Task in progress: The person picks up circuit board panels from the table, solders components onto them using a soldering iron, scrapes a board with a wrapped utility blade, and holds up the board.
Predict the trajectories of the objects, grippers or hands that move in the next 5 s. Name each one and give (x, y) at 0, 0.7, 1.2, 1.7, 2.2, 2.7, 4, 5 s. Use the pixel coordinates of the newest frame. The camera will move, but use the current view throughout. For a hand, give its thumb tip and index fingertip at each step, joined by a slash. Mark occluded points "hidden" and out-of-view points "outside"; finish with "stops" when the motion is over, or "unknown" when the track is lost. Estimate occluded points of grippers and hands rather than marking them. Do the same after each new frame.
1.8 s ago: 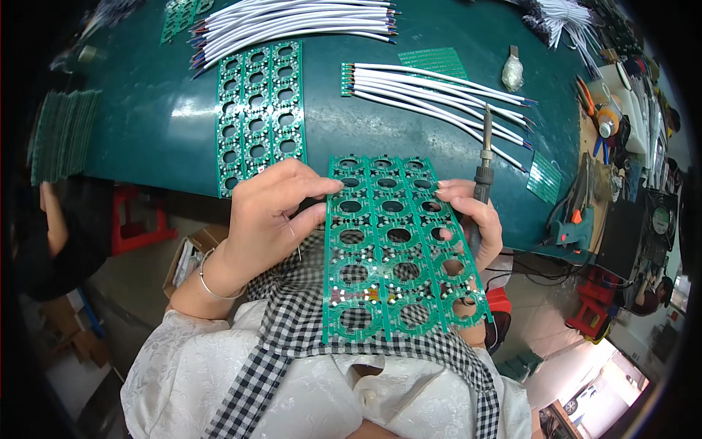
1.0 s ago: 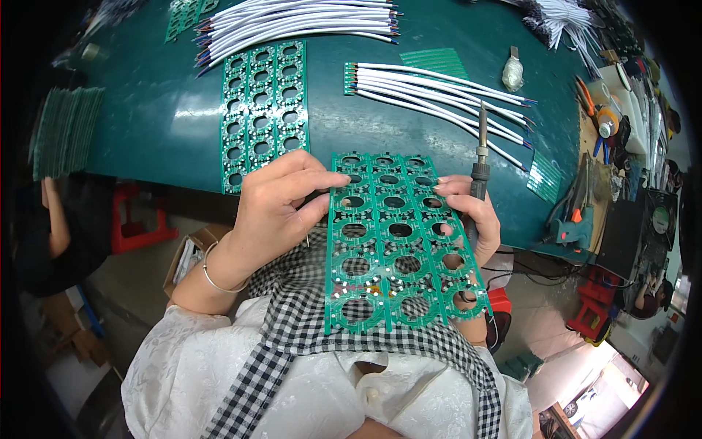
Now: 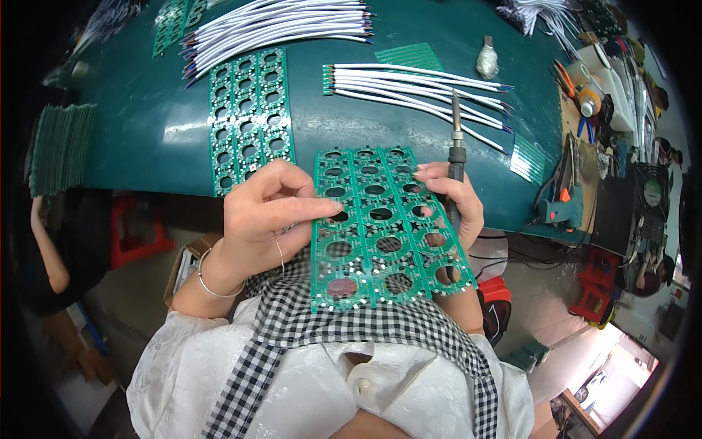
green circuit board panel with round holes: (381, 215) (382, 213) (385, 208) (384, 211) (383, 209) (376, 208) (131, 45) (136, 47)
soldering iron: (456, 159) (456, 159) (458, 157) (458, 159) (457, 158) (452, 158) (454, 173) (454, 183)
thin solder wire: (280, 251) (286, 244) (290, 241) (289, 244) (289, 238) (283, 240) (137, 88) hidden
left hand: (320, 214)/(337, 207) (318, 214)/(339, 204) (322, 212)/(343, 202) (314, 211)/(342, 203) (318, 210)/(340, 203) (320, 207)/(336, 201) (123, 58)/(123, 64) (191, 136)/(189, 87)
right hand: (427, 197)/(430, 182) (423, 194)/(429, 181) (420, 195)/(430, 179) (423, 196)/(430, 181) (419, 195)/(430, 181) (420, 187)/(424, 179) (435, 187)/(425, 179) (436, 185)/(428, 182)

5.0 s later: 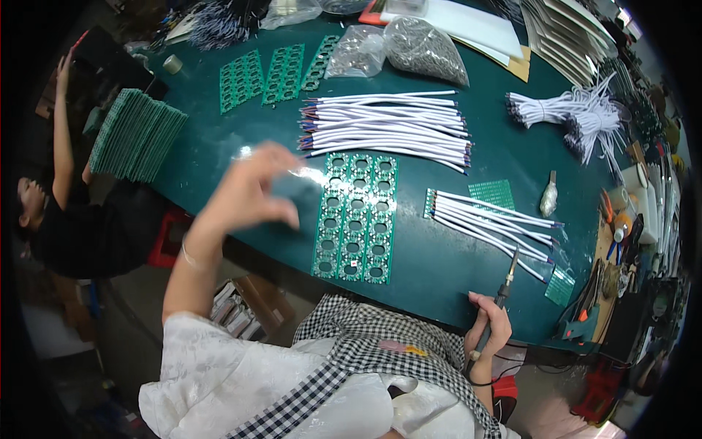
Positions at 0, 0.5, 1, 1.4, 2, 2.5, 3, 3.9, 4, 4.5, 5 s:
green circuit board panel with round holes: (355, 216) (360, 267) (457, 322) (457, 335) stops
soldering iron: (500, 301) (500, 290) (522, 317) (513, 317) (525, 304) stops
left hand: (294, 209)/(301, 162) (319, 286)/(331, 280) (457, 257)/(454, 266) (411, 299)/(435, 284) (414, 296)/(437, 299) (413, 301)/(435, 299) (417, 297)/(438, 297) (419, 298)/(439, 296) (418, 298)/(438, 297) (417, 298)/(437, 296) (416, 306)/(440, 300)
right hand: (487, 301)/(482, 297) (473, 300)/(479, 299) (475, 335)/(503, 328) (475, 333)/(494, 326) (495, 313)/(510, 305) (495, 313)/(506, 308) (493, 319)/(509, 316) (495, 316)/(505, 317) stops

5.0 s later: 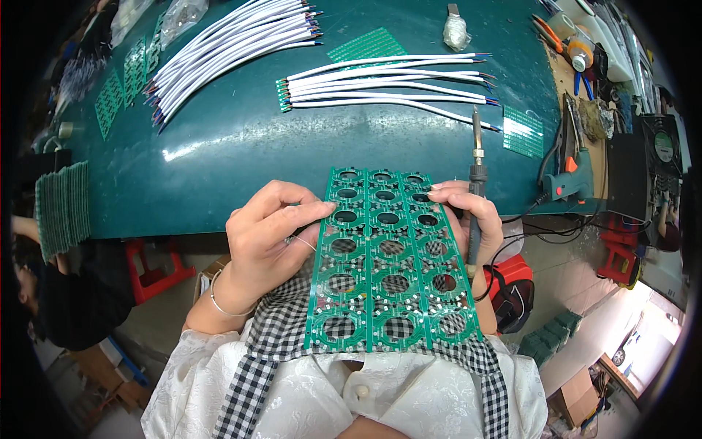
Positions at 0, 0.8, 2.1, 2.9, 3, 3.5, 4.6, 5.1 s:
green circuit board panel with round holes: (392, 245) (393, 244) (391, 242) (400, 227) (401, 199) (385, 138) (382, 145) (322, 131)
soldering iron: (478, 177) (513, 206) (505, 205) (523, 191) (525, 170) (497, 108) (493, 118) (476, 184)
thin solder wire: (302, 240) (311, 239) (303, 263) (309, 255) (306, 231) (298, 160) (302, 166) hidden
left hand: (317, 221)/(332, 203) (323, 219)/(338, 207) (324, 237)/(342, 232) (326, 224)/(344, 218) (327, 200)/(344, 190) (306, 134)/(332, 120) (308, 143)/(332, 127) (327, 191)/(360, 156)
right hand: (439, 198)/(449, 197) (457, 234)/(486, 229) (455, 233)/(475, 231) (464, 213)/(485, 216) (465, 191)/(489, 190) (449, 134)/(461, 124) (445, 145)/(456, 133) (417, 213)/(425, 213)

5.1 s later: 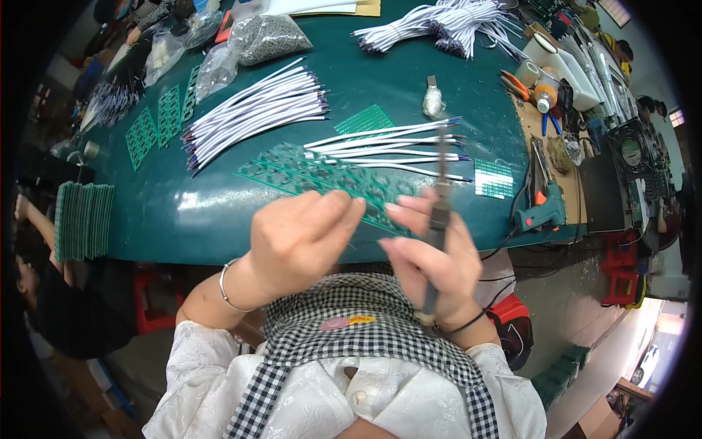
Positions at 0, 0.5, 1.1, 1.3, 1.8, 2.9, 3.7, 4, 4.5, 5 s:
green circuit board panel with round holes: (335, 184) (365, 248) (389, 287) (390, 288) (391, 289) (390, 293) (389, 294) (390, 292) (404, 264) (404, 242)
soldering iron: (439, 216) (474, 183) (448, 221) (447, 221) (447, 222) (447, 224) (450, 226) (450, 224) (463, 186) (464, 175)
thin solder wire: hidden hidden hidden hidden (321, 292) (320, 297) (320, 299) (321, 300) (328, 276) (334, 248)
left hand: (337, 227)/(359, 202) (319, 259)/(300, 208) (348, 276)/(349, 267) (336, 272)/(349, 267) (335, 267)/(344, 263) (336, 284)/(345, 277) (335, 284)/(342, 278) (337, 281)/(342, 275) (348, 255)/(350, 246) (349, 224)/(355, 217)
right hand: (400, 242)/(402, 236) (444, 234)/(476, 213) (424, 248)/(428, 237) (426, 249)/(426, 237) (424, 248)/(426, 237) (420, 254)/(425, 242) (423, 253)/(428, 242) (427, 248)/(429, 239) (434, 213)/(439, 202) (433, 198)/(442, 187)

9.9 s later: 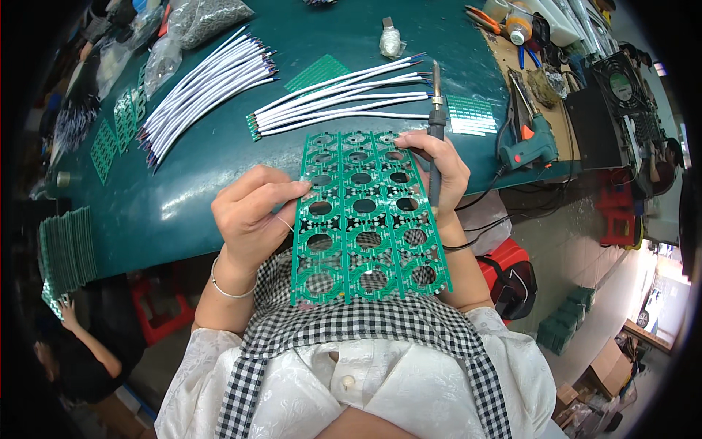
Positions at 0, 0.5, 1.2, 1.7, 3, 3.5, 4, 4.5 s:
green circuit board panel with round holes: (364, 206) (344, 147) (332, 125) (364, 186) (333, 136) (340, 145) (337, 144) (328, 145)
soldering iron: (437, 122) (431, 129) (450, 141) (453, 111) (484, 121) (492, 132) (496, 138) (492, 139)
thin solder wire: (284, 222) (276, 200) hidden hidden (292, 223) (294, 225) (291, 227) (280, 230)
left hand: (306, 195)/(306, 184) (305, 173)/(290, 166) (298, 163)/(286, 163) (301, 192)/(313, 174) (270, 155)/(271, 151) (281, 161)/(281, 158) (276, 167)/(269, 159) (266, 180)/(252, 165)
right hand: (409, 150)/(410, 140) (398, 155)/(406, 141) (404, 172)/(424, 159) (417, 139)/(423, 123) (423, 165)/(469, 122) (425, 182)/(476, 140) (424, 191)/(479, 150) (421, 186)/(474, 149)

